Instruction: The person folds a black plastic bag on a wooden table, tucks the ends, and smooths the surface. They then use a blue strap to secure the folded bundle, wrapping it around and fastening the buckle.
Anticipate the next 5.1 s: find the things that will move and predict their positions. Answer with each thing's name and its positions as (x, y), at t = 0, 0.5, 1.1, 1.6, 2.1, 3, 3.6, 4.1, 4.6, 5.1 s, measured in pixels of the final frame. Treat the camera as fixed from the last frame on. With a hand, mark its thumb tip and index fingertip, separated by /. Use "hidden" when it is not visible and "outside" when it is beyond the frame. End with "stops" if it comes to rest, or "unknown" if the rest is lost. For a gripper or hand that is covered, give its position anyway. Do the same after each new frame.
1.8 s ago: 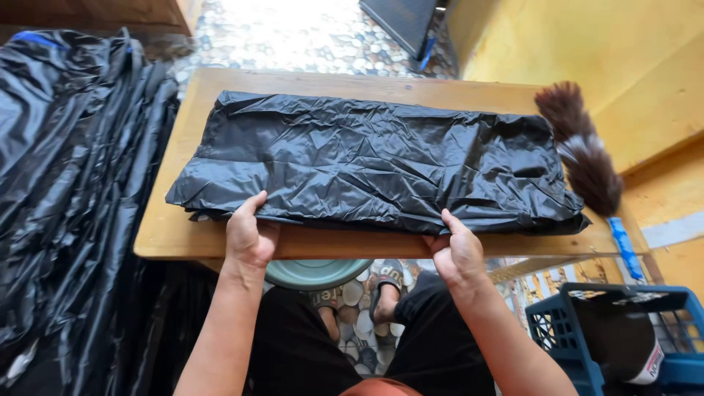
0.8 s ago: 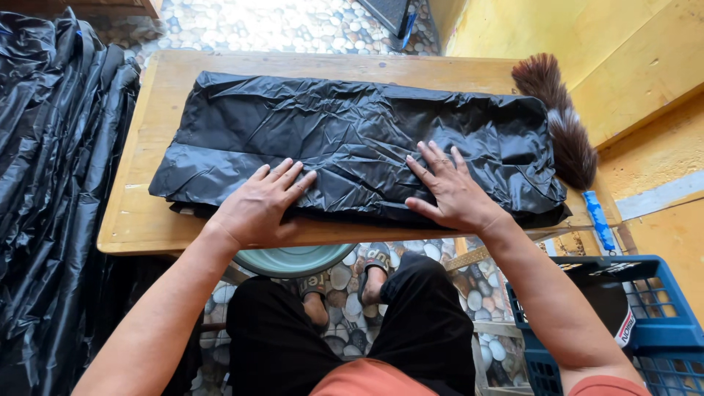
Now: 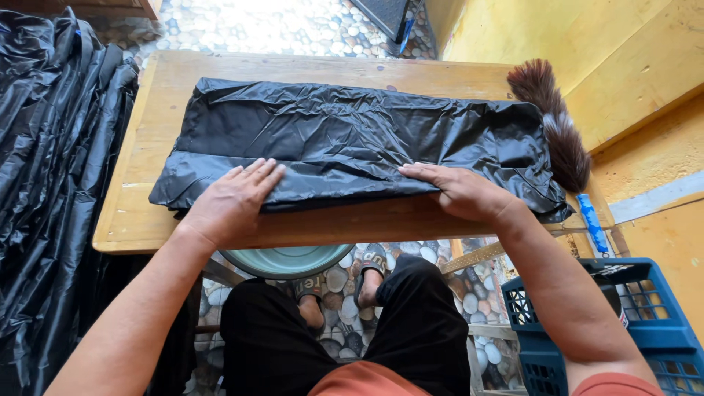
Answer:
folded black plastic bag with silver stripe: (363, 148) (350, 146) (360, 154) (355, 157) (348, 141) (352, 130) (352, 132) (360, 127) (356, 141) (355, 143)
left hand: (256, 211)/(282, 169) (252, 185)/(268, 179) (190, 218)/(232, 188) (190, 162)/(201, 164) (202, 138)/(190, 151) (217, 119)/(210, 122) (354, 118)/(325, 93) (355, 109)/(338, 101) (338, 110)/(323, 111) (330, 119)/(321, 114)
right hand: (440, 193)/(399, 169) (510, 207)/(479, 181) (525, 198)/(499, 181) (521, 167)/(518, 155) (507, 134)/(501, 137) (471, 128)/(485, 113) (468, 122)/(451, 107) (411, 104)/(413, 78) (398, 111)/(419, 113) (397, 110)/(421, 117)

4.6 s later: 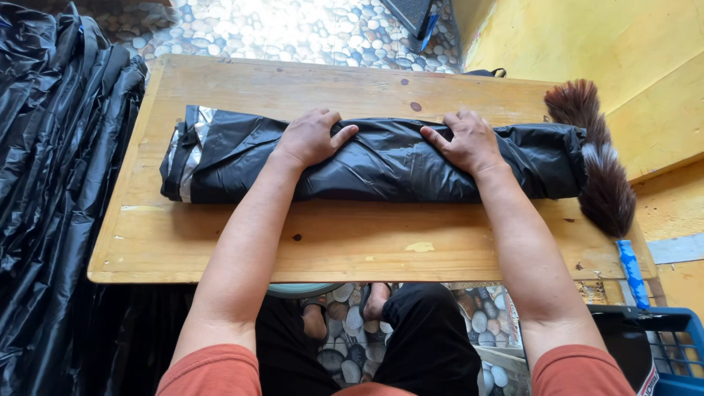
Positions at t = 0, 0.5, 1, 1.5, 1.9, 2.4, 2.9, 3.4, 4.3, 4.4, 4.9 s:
folded black plastic bag with silver stripe: (374, 160) (373, 161) (365, 160) (360, 162) (361, 159) (360, 160) (359, 163) (358, 162) (382, 164) (385, 164) (369, 163)
brown feather duster with blue handle: (605, 185) (605, 185) (605, 185) (605, 185) (605, 185) (610, 188) (516, 185) (463, 202) (348, 250) (351, 232) (364, 234)
left hand: (356, 129)/(340, 126) (346, 136)/(337, 129) (372, 120)/(341, 132) (397, 161)/(384, 135) (397, 153)/(386, 134) (381, 159)/(370, 127) (369, 142)/(370, 129) (370, 142)/(369, 128) (409, 135)/(383, 135) (419, 140)/(383, 127) (394, 126)/(381, 122)
right hand: (422, 131)/(445, 132) (421, 130)/(446, 137) (418, 133)/(445, 135) (434, 119)/(440, 132) (498, 137)/(512, 117) (612, 221)/(631, 226) (505, 286)/(499, 245) (497, 288)/(489, 246) (401, 331)/(396, 285) (365, 321)/(359, 277) (429, 317)/(413, 275)

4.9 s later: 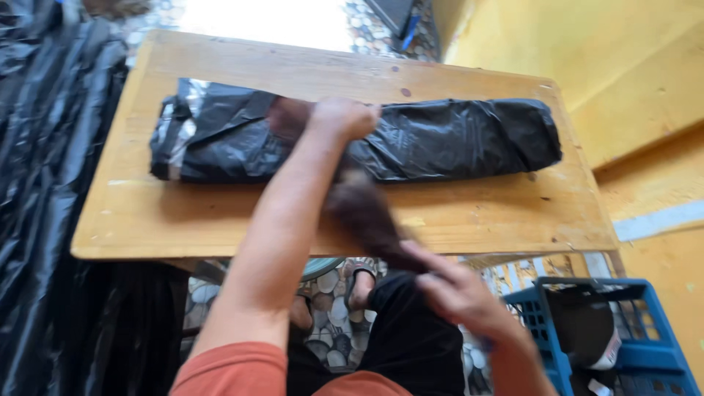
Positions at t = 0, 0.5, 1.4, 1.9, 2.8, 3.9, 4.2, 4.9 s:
brown feather duster with blue handle: (359, 205) (454, 193) (574, 174) stops
left hand: (383, 105)/(368, 104) (344, 123)/(348, 114) (350, 119)/(344, 103) (346, 110)/(334, 105) (221, 112)/(192, 121) (348, 139)/(329, 108) (332, 127)/(324, 107) (318, 122)/(304, 97)
right hand: (421, 282)/(405, 244) (489, 267)/(493, 227) (490, 169)/(507, 132) (456, 130)/(464, 114) (449, 132)/(460, 118) (484, 131)/(495, 118) (486, 135)/(495, 121) (343, 146)/(348, 118)

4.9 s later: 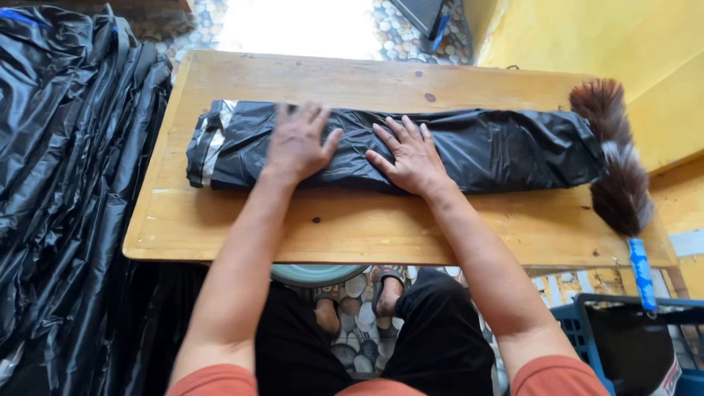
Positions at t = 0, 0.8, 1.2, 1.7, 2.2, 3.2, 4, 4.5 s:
folded black plastic bag with silver stripe: (391, 150) (385, 150) (382, 162) (382, 119) (374, 147) (376, 146) (384, 150) (390, 147)
brown feather duster with blue handle: (619, 187) (619, 187) (619, 187) (619, 187) (619, 187) (427, 209) (425, 205) (433, 169)
left hand: (342, 133)/(331, 109) (304, 139)/(288, 113) (301, 134)/(287, 122) (276, 113)/(277, 118) (373, 173)/(375, 133) (374, 183)/(371, 162) (377, 181)/(368, 150) (381, 181)/(366, 150)
right hand: (366, 156)/(373, 128) (432, 148)/(431, 104) (485, 146)/(495, 136) (546, 134)/(549, 129) (510, 192)/(504, 168) (471, 266)/(466, 242) (453, 264)/(447, 244) (407, 218)/(402, 216)

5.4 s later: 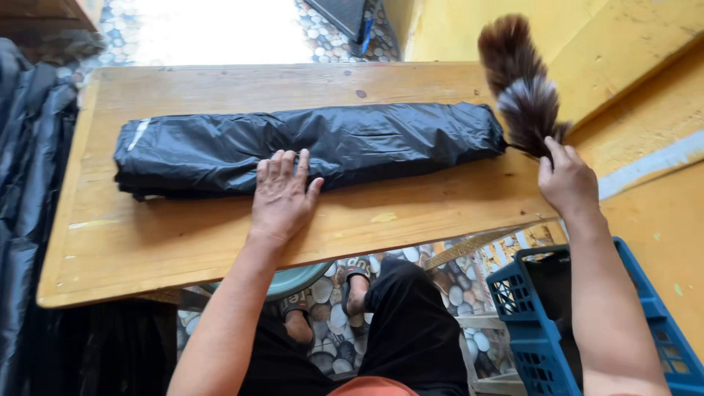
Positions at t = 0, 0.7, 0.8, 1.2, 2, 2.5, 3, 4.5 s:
folded black plastic bag with silver stripe: (313, 147) (319, 148) (323, 148) (311, 149) (323, 153) (337, 151) (340, 148) (330, 151)
brown feather duster with blue handle: (531, 113) (524, 144) stops
left hand: (321, 182)/(304, 150) (314, 184)/(298, 156) (311, 175)/(301, 153) (309, 160)/(289, 119) (237, 154)/(206, 137) (204, 146)/(169, 133) (169, 146)/(168, 144) (154, 153)/(146, 138)
right hand: (544, 161)/(547, 138) (402, 142)/(409, 116) (368, 142)/(372, 113) (315, 151)/(322, 123) (434, 126)/(449, 111) (443, 127)/(451, 112) (448, 127)/(451, 112) (186, 174)/(184, 147)

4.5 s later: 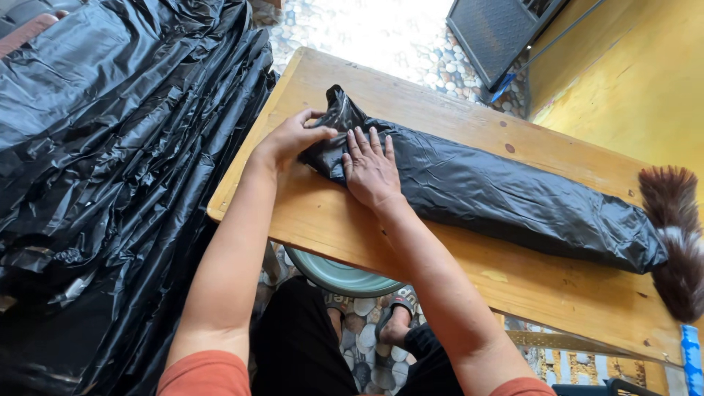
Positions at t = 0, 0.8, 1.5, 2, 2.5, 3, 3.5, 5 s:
folded black plastic bag with silver stripe: (479, 189) (506, 197) (503, 196) (504, 196) (504, 198) (510, 197) (511, 200) (528, 202)
left hand: (340, 132)/(332, 116) (379, 153)/(358, 119) (387, 174)/(380, 145) (361, 146)/(342, 145) (359, 147)/(341, 139) (386, 134)/(362, 136) (370, 144)/(357, 132) (408, 187)/(425, 169)
right hand: (343, 156)/(349, 133) (366, 149)/(366, 123) (370, 134)/(371, 124) (371, 149)/(373, 128) (390, 154)/(384, 132) (392, 170)/(391, 163) (414, 150)/(412, 138) (428, 124)/(446, 126)

